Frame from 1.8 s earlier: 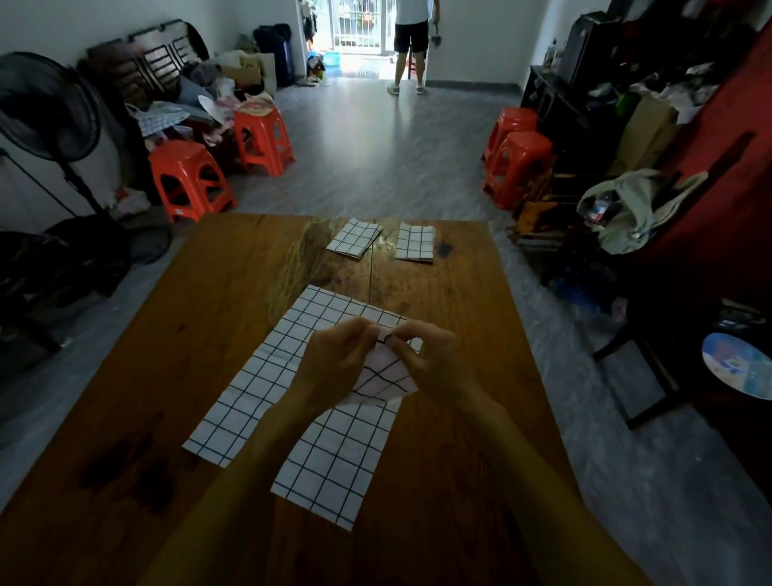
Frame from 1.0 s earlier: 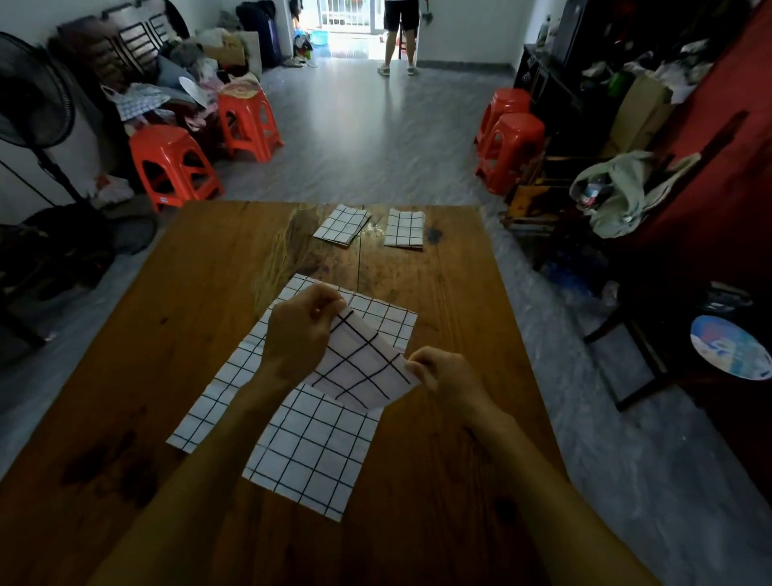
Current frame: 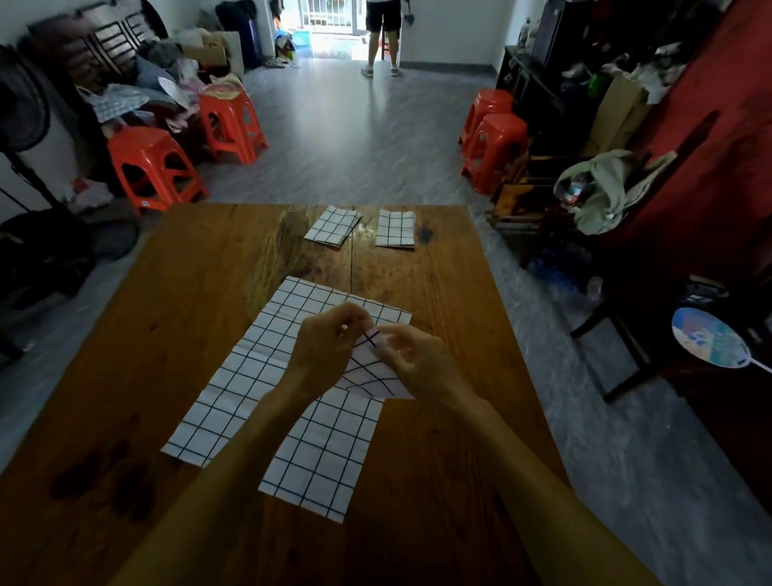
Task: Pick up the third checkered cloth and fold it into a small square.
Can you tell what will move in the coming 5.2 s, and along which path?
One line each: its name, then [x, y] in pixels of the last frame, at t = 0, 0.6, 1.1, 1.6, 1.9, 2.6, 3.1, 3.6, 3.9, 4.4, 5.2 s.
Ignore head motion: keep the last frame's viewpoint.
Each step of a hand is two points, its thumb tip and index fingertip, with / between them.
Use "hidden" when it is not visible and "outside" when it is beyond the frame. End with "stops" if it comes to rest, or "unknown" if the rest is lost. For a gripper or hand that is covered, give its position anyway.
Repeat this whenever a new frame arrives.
white checkered cloth: [370, 366] [369, 351] [360, 349] [358, 350] [367, 365] [345, 373] [361, 354] [358, 353] [340, 360] [363, 431] outside
left hand: [367, 320]/[370, 323] [337, 324]/[334, 318] [324, 318]/[326, 308] [319, 319]/[316, 312] [375, 318]/[372, 302] [327, 308]/[324, 306] [357, 330]/[357, 329] [337, 361]/[328, 329] [313, 355]/[312, 352] [337, 413]/[338, 400] [735, 534]/[728, 495]
right hand: [377, 346]/[376, 333] [399, 310]/[396, 308] [394, 307]/[383, 306] [399, 305]/[387, 302] [371, 324]/[363, 328] [393, 372]/[388, 374] [382, 363]/[386, 329] [385, 332]/[380, 327] [371, 343]/[370, 331] [386, 430]/[402, 402] outside

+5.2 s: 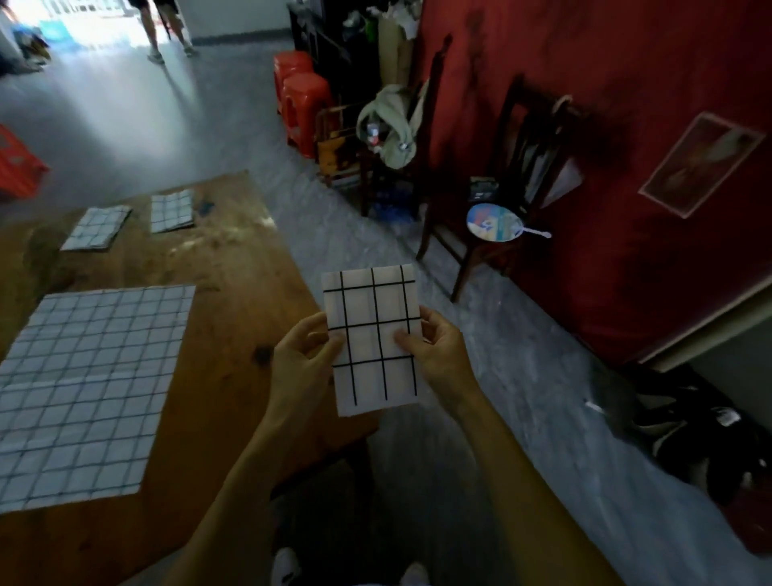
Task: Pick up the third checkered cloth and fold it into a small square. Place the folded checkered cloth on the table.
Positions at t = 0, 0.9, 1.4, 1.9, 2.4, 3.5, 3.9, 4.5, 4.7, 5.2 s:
white checkered cloth: [373, 338] [360, 216] [318, 178] [292, 114] [227, 108] [91, 123] [44, 169] [13, 246] [17, 262] [34, 268]
left hand: [340, 335]/[336, 312] [335, 202]/[326, 193] [303, 162]/[296, 153] [283, 96]/[274, 95] [212, 94]/[204, 91] [86, 101]/[78, 106] [40, 152]/[31, 153] [4, 221]/outside [8, 238]/[8, 249] outside
right hand: [395, 328]/[401, 308] [369, 193]/[370, 180] [326, 153]/[325, 141] [301, 88]/[298, 79] [227, 81]/[221, 77] [78, 98]/[60, 93] [18, 142]/[2, 146] outside outside outside

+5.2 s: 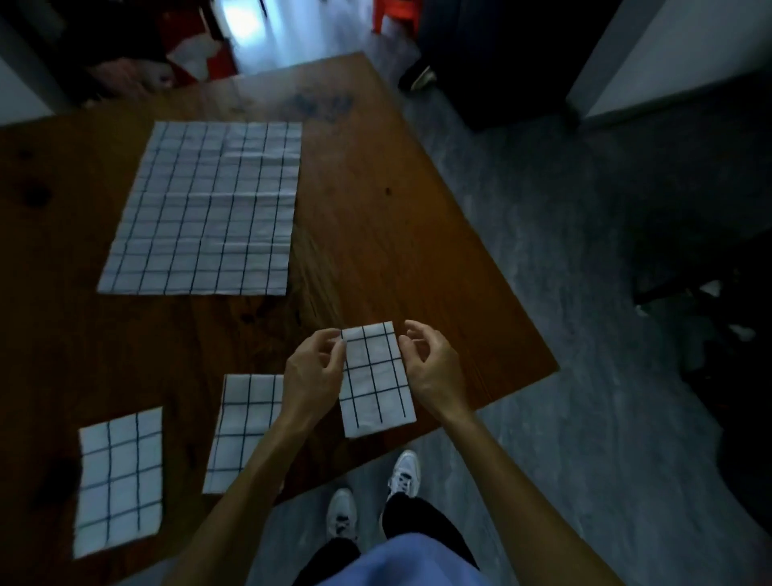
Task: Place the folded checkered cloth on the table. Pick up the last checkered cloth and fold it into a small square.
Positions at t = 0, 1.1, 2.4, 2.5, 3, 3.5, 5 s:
white checkered cloth: [210, 205] [210, 205] [210, 205] [210, 205] [210, 205] [210, 205] [211, 166]
left hand: [345, 341]/[341, 329] [734, 179]/[649, 161] [423, 7]/[385, 19] outside/[384, 5] outside [285, 18]/[276, 40] [273, 108]/[274, 114]
right hand: [401, 333]/[405, 320] [769, 190]/[716, 177] outside outside outside outside [244, 102]/[235, 114]

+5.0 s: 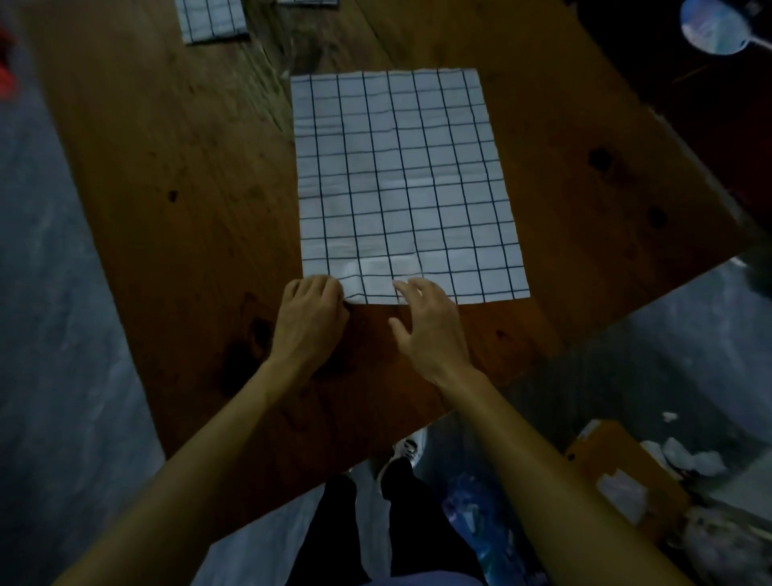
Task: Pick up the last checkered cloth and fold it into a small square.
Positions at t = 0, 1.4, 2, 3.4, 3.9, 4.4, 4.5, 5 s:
white checkered cloth: [403, 185] [355, 291] [336, 207] [371, 214] stops
left hand: [339, 303]/[337, 295] outside outside [317, 256]/[325, 244] [334, 164]/[307, 134] [341, 172]/[320, 149] [340, 179]/[314, 158] [330, 183]/[302, 159]
right hand: [392, 318]/[396, 280] [614, 307]/[603, 273] outside [460, 219]/[444, 206] [365, 162]/[352, 142] [340, 179]/[335, 154] [345, 179]/[339, 157] [350, 175]/[346, 149]

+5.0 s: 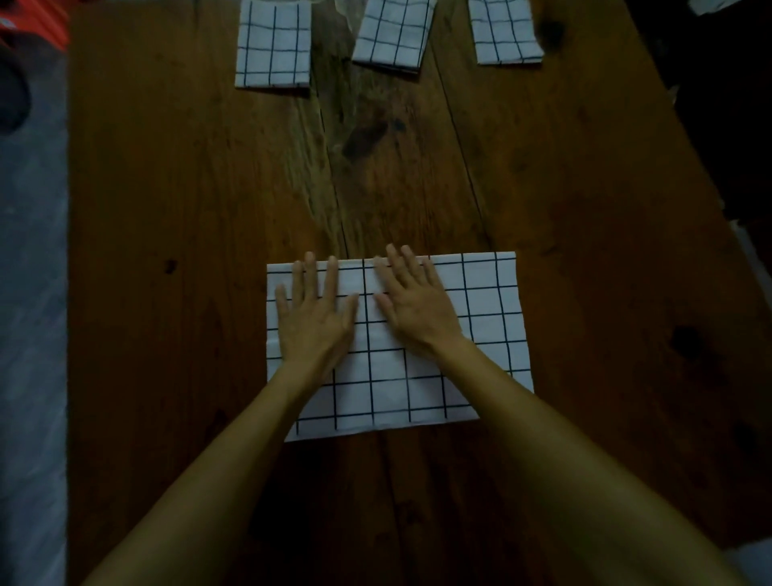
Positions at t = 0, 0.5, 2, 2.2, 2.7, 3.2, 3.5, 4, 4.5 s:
white checkered cloth: [397, 341] [397, 341] [397, 341] [397, 341] [397, 346] [429, 340] [441, 443] outside outside
left hand: [352, 294]/[327, 255] [358, 288]/[338, 252] [338, 287]/[320, 259] [385, 277]/[376, 246] [389, 262]/[398, 259] [420, 255]/[417, 256] [407, 249]/[423, 232] [439, 404]/[430, 335] [559, 379]/[549, 336]
right hand: [378, 290]/[382, 253] [376, 286]/[382, 252] [441, 281]/[455, 250] [422, 279]/[426, 248] [405, 267]/[404, 255] [425, 272]/[430, 280] [437, 311]/[448, 334] [443, 337]/[431, 360] [547, 349]/[544, 281]

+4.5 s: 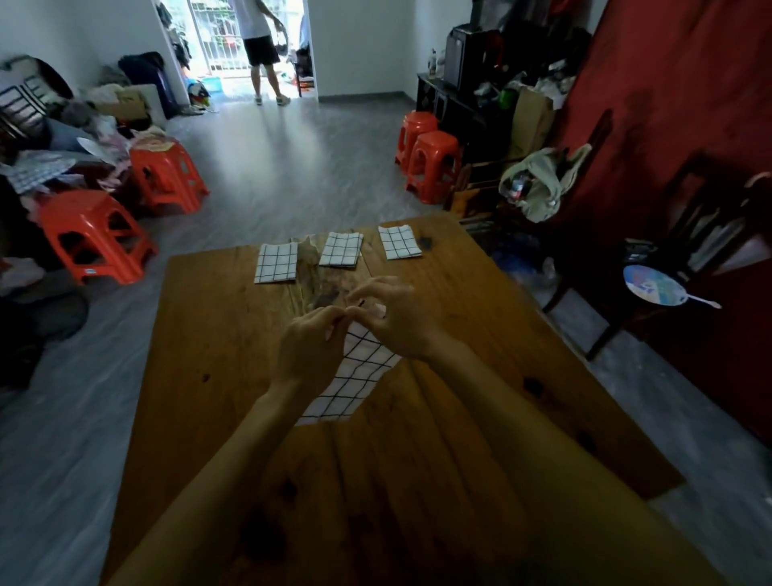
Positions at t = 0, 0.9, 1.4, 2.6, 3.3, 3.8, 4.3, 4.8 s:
white checkered cloth: [347, 369] [387, 348] [371, 346] [359, 342] [372, 309] [390, 323] [376, 323] [381, 346]
left hand: [351, 316]/[352, 311] [326, 358]/[325, 358] [361, 310]/[362, 314] [336, 319]/[335, 316] [300, 344]/[301, 339] [359, 313]/[359, 307] [350, 296]/[361, 286] [361, 294]/[370, 286]
right hand: [347, 310]/[349, 298] [398, 278]/[403, 281] [369, 293]/[372, 293] [354, 284]/[358, 282] [389, 252]/[391, 251] [385, 261]/[388, 261] [389, 273]/[386, 297] [380, 298]/[375, 297]

